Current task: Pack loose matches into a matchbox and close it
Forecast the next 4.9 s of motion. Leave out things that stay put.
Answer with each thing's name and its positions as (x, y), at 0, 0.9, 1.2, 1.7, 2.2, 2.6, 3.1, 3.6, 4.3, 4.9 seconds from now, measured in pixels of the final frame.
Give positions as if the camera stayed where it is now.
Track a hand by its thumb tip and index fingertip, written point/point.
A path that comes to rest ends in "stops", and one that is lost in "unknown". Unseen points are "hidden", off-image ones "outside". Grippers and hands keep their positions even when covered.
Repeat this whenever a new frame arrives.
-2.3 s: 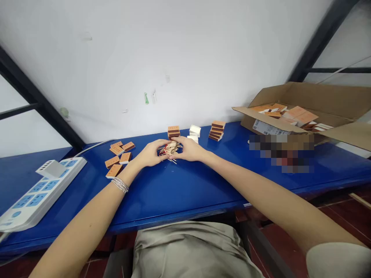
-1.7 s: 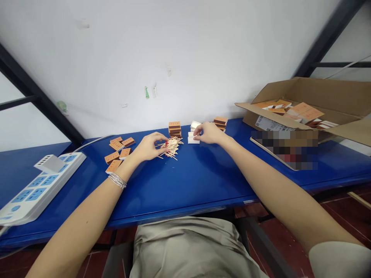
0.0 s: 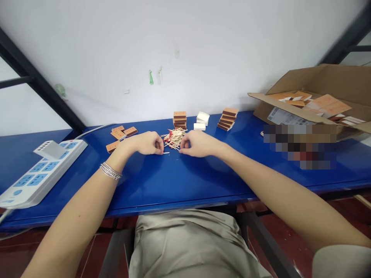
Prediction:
red-tipped match: hidden (180, 149) (182, 149) (187, 165) (193, 172) (193, 172) (188, 167) (182, 162) (174, 162) (174, 162)
red-tipped match: hidden (179, 153) (179, 153) (179, 153) (182, 155) (181, 161) (174, 160) stops
red-tipped match: (166, 153) (170, 156) (170, 156) (170, 156) (173, 156) (173, 155) (175, 157) hidden hidden hidden
left hand: (161, 154)/(162, 154) (176, 151)/(172, 152) (177, 150)/(176, 152) (170, 152)/(170, 151) (168, 157)/(171, 157) (168, 155)/(170, 156) (171, 158)/(171, 159) (178, 154)/(177, 155) (163, 144)/(160, 145) (162, 145)/(163, 146)
right hand: (183, 152)/(183, 152) (189, 152)/(187, 153) (189, 150)/(187, 152) (192, 159)/(190, 161) (187, 152)/(183, 155) (186, 159)/(183, 160) (191, 169)/(189, 169) (190, 161)/(189, 161) (181, 162)/(180, 160) (178, 151)/(178, 154)

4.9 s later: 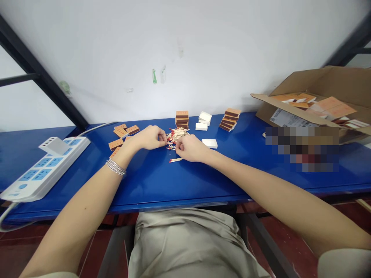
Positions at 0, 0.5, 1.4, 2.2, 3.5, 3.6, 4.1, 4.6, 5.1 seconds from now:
left hand: (164, 144)/(165, 145) (170, 148)/(176, 143) (172, 147)/(171, 149) (170, 147)/(170, 148) (167, 148)/(168, 148) (167, 148)/(168, 148) (166, 148)/(168, 149) (167, 150)/(169, 151) (169, 150)/(171, 151)
right hand: (180, 150)/(179, 153) (183, 145)/(183, 149) (183, 149)/(182, 152) (183, 155)/(182, 158) (176, 148)/(172, 151) (175, 148)/(172, 150) (175, 152)/(173, 154) (179, 153)/(173, 157) (181, 151)/(175, 152)

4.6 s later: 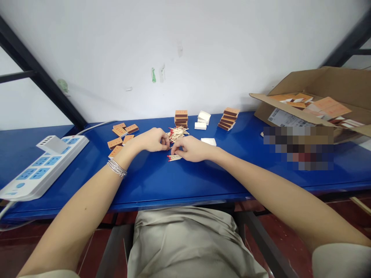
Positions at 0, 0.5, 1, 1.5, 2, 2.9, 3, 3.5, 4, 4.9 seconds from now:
left hand: (166, 149)/(168, 149) (168, 149)/(170, 150) (166, 146)/(168, 148) (165, 146)/(167, 147) (164, 145)/(167, 146) (163, 144)/(165, 145) (164, 144)/(166, 145) (164, 145)/(165, 145) (162, 145)/(165, 145) (162, 143)/(166, 140)
right hand: (178, 152)/(172, 156) (180, 150)/(174, 151) (184, 152)/(179, 154) (179, 146)/(180, 147) (185, 144)/(185, 145) (175, 146)/(177, 145) (176, 146)/(177, 143) (179, 144)/(176, 146) (179, 151)/(176, 153) (178, 152)/(174, 154)

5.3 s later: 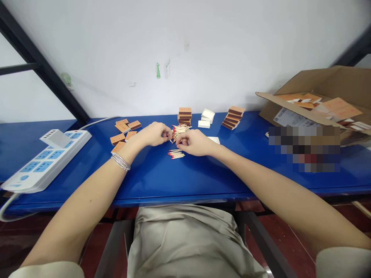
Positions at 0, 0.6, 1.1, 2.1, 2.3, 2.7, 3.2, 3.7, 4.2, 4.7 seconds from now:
left hand: (166, 139)/(170, 140) (173, 139)/(176, 140) (167, 138)/(169, 138) (168, 141)/(169, 142) (172, 144)/(172, 146) (163, 136)/(163, 135) (164, 136)/(162, 136) (161, 132)/(159, 134) (160, 130)/(162, 130) (160, 133)/(163, 130)
right hand: (180, 147)/(177, 147) (179, 140)/(179, 141) (181, 149)/(180, 151) (180, 143)/(179, 144) (179, 144)/(178, 145) (181, 149)/(180, 150) (181, 143)/(181, 145) (181, 143)/(181, 144) (191, 144)/(187, 146) (181, 146)/(181, 149)

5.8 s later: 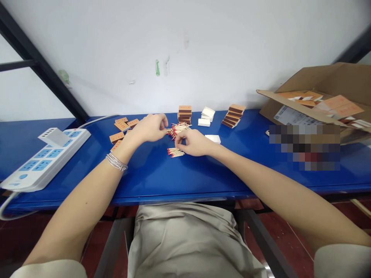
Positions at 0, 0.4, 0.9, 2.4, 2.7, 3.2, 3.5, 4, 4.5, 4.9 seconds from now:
left hand: (164, 131)/(167, 127) (176, 132)/(176, 127) (167, 134)/(169, 131) (168, 142)/(169, 143) stops
right hand: (179, 146)/(177, 148) (176, 128)/(175, 134) (177, 143)/(175, 144) (191, 146)/(188, 147) (182, 147)/(178, 149) (185, 141)/(184, 142) (185, 139)/(184, 141) (188, 140)/(185, 140) (181, 147)/(179, 147) (188, 141)/(184, 140)

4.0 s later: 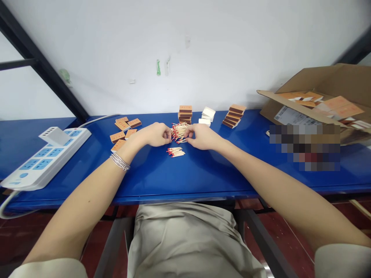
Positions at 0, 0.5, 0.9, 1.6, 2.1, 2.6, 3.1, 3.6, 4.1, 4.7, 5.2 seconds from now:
right hand: (188, 140)/(186, 140) (182, 147)/(180, 147) (188, 141)/(184, 140) (187, 140)/(185, 141) (184, 144)/(182, 144) (185, 143)/(183, 144) (189, 137)/(186, 137) (186, 137)/(186, 138) (191, 131)/(190, 133) (180, 146)/(180, 148) (182, 140)/(184, 143)

